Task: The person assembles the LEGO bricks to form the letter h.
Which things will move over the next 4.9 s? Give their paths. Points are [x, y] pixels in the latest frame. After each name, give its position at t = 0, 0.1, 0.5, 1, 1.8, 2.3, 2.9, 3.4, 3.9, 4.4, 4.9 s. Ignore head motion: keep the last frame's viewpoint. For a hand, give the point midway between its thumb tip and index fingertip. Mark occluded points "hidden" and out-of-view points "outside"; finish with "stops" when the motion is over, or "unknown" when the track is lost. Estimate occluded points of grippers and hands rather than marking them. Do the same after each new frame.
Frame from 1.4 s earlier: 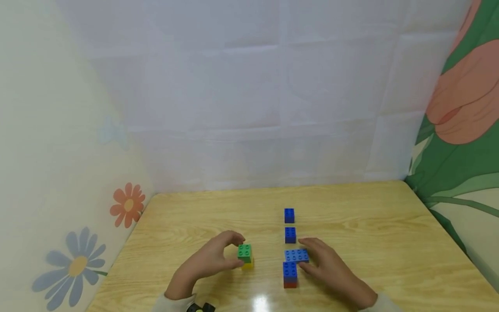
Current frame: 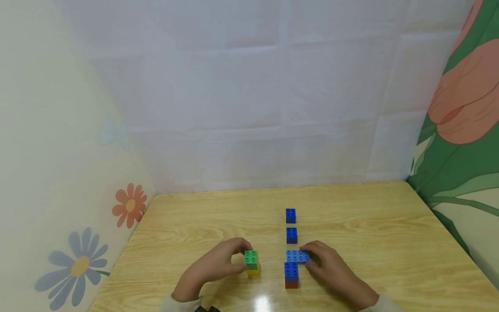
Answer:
green and yellow brick stack: [252, 263] [253, 263] [253, 264] [254, 264] [258, 265] [262, 267] [266, 270] [269, 273] [270, 278] stops
long light blue brick: [298, 257] [298, 256] [297, 257] [297, 255] [297, 247] [295, 248] [287, 255] [281, 262] [278, 264] stops
left hand: [236, 256] [236, 256] [238, 258] [238, 258] [242, 260] [246, 262] [249, 265] [253, 266] stops
right hand: [285, 255] [285, 255] [285, 255] [285, 253] [285, 246] [282, 247] [275, 254] [270, 260] [266, 262] stops

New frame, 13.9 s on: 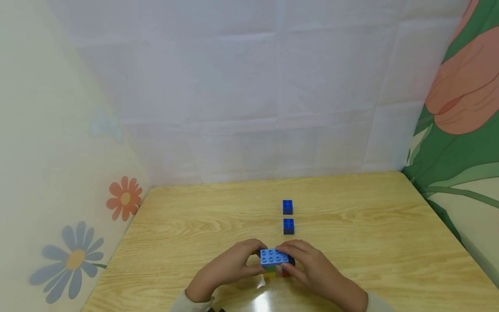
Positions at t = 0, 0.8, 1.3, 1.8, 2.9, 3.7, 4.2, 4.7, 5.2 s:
right hand: [262, 255] [262, 255] [262, 255] [262, 255] [261, 255] [261, 255] [272, 240] [280, 226] [277, 221]

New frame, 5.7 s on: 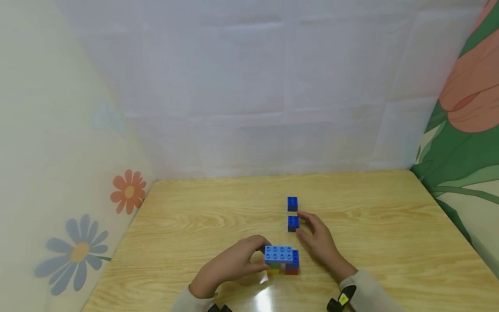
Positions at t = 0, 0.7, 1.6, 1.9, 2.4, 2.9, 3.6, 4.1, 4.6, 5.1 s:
dark blue square brick: [293, 224] [293, 224] [293, 226] [292, 226] [289, 226] [283, 231] [272, 245] [271, 248] stops
right hand: [280, 219] [280, 220] [280, 221] [279, 222] [276, 223] [271, 227] [261, 240] [259, 243] stops

